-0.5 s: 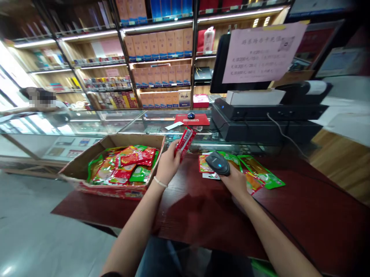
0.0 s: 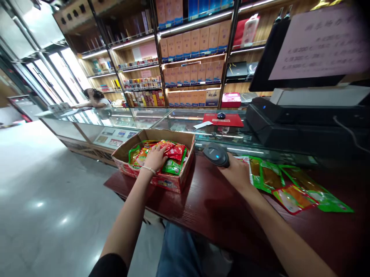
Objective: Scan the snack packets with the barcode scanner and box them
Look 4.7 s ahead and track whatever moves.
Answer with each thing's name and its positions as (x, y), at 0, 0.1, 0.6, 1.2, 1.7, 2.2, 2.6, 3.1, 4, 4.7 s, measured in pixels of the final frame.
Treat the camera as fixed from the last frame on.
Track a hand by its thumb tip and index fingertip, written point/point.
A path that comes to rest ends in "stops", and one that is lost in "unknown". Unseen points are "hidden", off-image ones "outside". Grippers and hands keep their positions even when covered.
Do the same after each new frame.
gray barcode scanner: (216, 155) (213, 155) (272, 163) (351, 185) (338, 178) (259, 171) (253, 177) (254, 176) (210, 153) (255, 161)
small red-edged orange snack packet: (294, 199) (294, 199) (298, 197) (304, 195) (276, 176) (219, 159) (222, 162) (221, 162) (164, 146) (162, 146)
left hand: (166, 156)/(167, 150) (167, 154)/(168, 149) (226, 156)/(230, 150) (313, 213)/(297, 190) (274, 180)/(272, 177) (223, 162)/(220, 158) (224, 164)/(222, 160) (223, 163)/(221, 161) (166, 153)/(166, 145) (205, 150)/(204, 140)
right hand: (218, 162)/(221, 157) (215, 162)/(218, 157) (270, 171)/(275, 165) (340, 193)/(356, 193) (329, 187)/(341, 184) (258, 180)/(266, 168) (255, 184)/(257, 174) (255, 183)/(256, 175) (213, 162)/(213, 155) (257, 171)/(261, 165)

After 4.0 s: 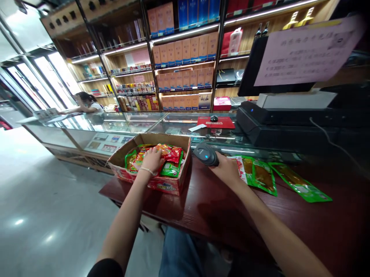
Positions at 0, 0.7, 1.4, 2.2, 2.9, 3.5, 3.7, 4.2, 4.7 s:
gray barcode scanner: (206, 155) (247, 160) (354, 196) (355, 195) (263, 164) (253, 174) (255, 173) (260, 162) (212, 153)
long green snack packet: (299, 182) (299, 182) (293, 175) (291, 196) (225, 163) (227, 164) (227, 165) (223, 152) (161, 149)
left hand: (164, 157)/(163, 149) (201, 152)/(200, 142) (341, 216)/(320, 186) (296, 213)/(282, 196) (229, 168)/(224, 162) (228, 169)/(225, 163) (228, 170)/(226, 163) (224, 158)/(220, 153) (161, 155)/(164, 149)
right hand: (209, 163)/(209, 157) (249, 169)/(252, 163) (359, 206)/(365, 200) (355, 206)/(362, 203) (267, 172)/(270, 163) (257, 182)/(257, 175) (259, 180)/(260, 173) (259, 172)/(267, 165) (214, 160)/(218, 154)

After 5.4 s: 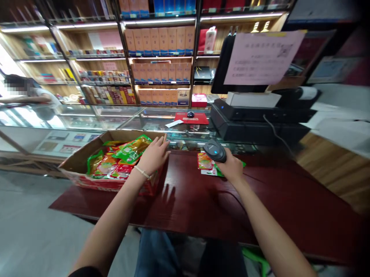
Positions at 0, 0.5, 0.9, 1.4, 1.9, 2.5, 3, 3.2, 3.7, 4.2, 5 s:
gray barcode scanner: (215, 151) (258, 164) (258, 164) (242, 152) (230, 162) (218, 170) (220, 168) (222, 164) (198, 154) (203, 152) (234, 159)
green snack packet with brown filling: (234, 164) (236, 163) (237, 163) (210, 153) (206, 153) (198, 147) (200, 147) (200, 148) (139, 148) (141, 149) (137, 147)
left hand: (170, 152)/(171, 142) (235, 175)/(232, 162) (228, 169)/(230, 163) (203, 158)/(201, 156) (199, 156)/(197, 154) (191, 153)/(192, 152) (195, 154)/(193, 152) (198, 151)/(195, 147) (136, 155)/(140, 145) (151, 155)/(148, 147) (212, 171)/(211, 161)
right hand: (214, 159)/(220, 153) (256, 171)/(263, 168) (258, 171)/(265, 167) (240, 161)/(246, 154) (230, 169)/(235, 163) (221, 178)/(221, 169) (223, 175)/(224, 166) (224, 172)/(226, 163) (198, 163)/(201, 154) (203, 161)/(206, 154) (232, 165)/(235, 161)

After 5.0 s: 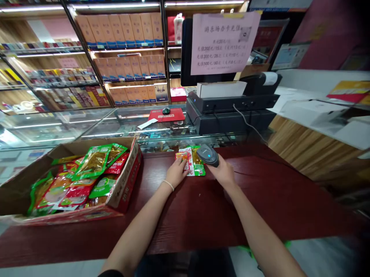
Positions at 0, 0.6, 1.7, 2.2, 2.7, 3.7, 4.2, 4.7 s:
gray barcode scanner: (208, 155) (204, 159) (202, 157) (169, 156) (174, 156) (210, 156) (208, 159) (204, 163)
small red-edged orange snack packet: (182, 158) (175, 153) (179, 150) (103, 145) (126, 166) hidden hidden hidden
white and red snack packet: (188, 162) (188, 162) (188, 162) (188, 162) (188, 162) (188, 161) (175, 153) (175, 153)
left hand: (190, 170)/(188, 160) (159, 156)/(161, 157) (166, 150)/(165, 152) (61, 157)/(65, 154) (104, 164)/(112, 159) (194, 176)/(194, 165) (165, 156)/(166, 155) (165, 157)/(165, 156)
right hand: (206, 163)/(210, 157) (205, 167)/(209, 163) (204, 165)/(208, 160) (169, 166)/(174, 157) (174, 166)/(180, 158) (210, 164)/(215, 159) (209, 167)/(214, 160) (205, 171)/(209, 163)

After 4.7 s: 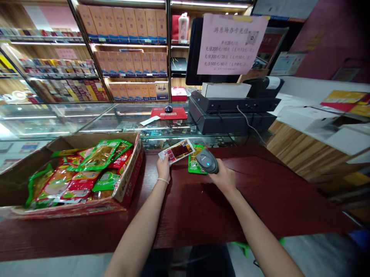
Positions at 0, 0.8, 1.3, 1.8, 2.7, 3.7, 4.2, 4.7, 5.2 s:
gray barcode scanner: (208, 162) (208, 155) (187, 154) (212, 152) (223, 161) (214, 168) (212, 161) (183, 153) (194, 150)
white and red snack packet: (177, 152) (173, 137) (114, 162) (117, 166) (117, 166) (117, 166) (117, 166) (117, 166) hidden
green snack packet with golden filling: (195, 160) (195, 160) (195, 160) (195, 160) (197, 153) (184, 152) (184, 147) (100, 147) (116, 162)
left hand: (168, 154)/(168, 153) (160, 145)/(161, 141) (109, 173)/(114, 158) (170, 163)/(173, 152) (194, 161)/(195, 153) (179, 155)/(178, 152) (178, 150)/(177, 149) (106, 162)/(102, 146) (134, 159)/(133, 148)
right hand: (209, 169)/(212, 162) (208, 163)/(212, 158) (188, 162)/(192, 154) (212, 162)/(217, 157) (225, 167)/(228, 162) (220, 174)/(218, 168) (217, 169)/(217, 161) (186, 161)/(188, 155) (196, 159)/(200, 153)

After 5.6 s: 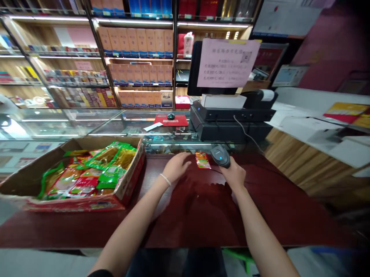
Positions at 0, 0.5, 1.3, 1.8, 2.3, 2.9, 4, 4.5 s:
gray barcode scanner: (220, 155) (230, 156) (206, 165) (206, 166) (207, 164) (207, 165) (203, 169) (201, 168)
small red-edged orange snack packet: (202, 160) (204, 160) (181, 171) (175, 164) (177, 159) (164, 164) (171, 164) (172, 164)
left hand: (191, 163)/(193, 155) (212, 170)/(206, 161) (177, 172)/(175, 164) (172, 167)/(170, 163) (172, 164)/(170, 162) (166, 160)/(169, 161) (174, 166)/(174, 163) (175, 167)/(174, 163)
right hand: (221, 163)/(225, 160) (229, 162)/(234, 161) (210, 172)/(211, 167) (209, 173)/(210, 166) (210, 171)/(211, 165) (210, 172)/(211, 167) (204, 177)/(204, 164) (203, 176)/(203, 166)

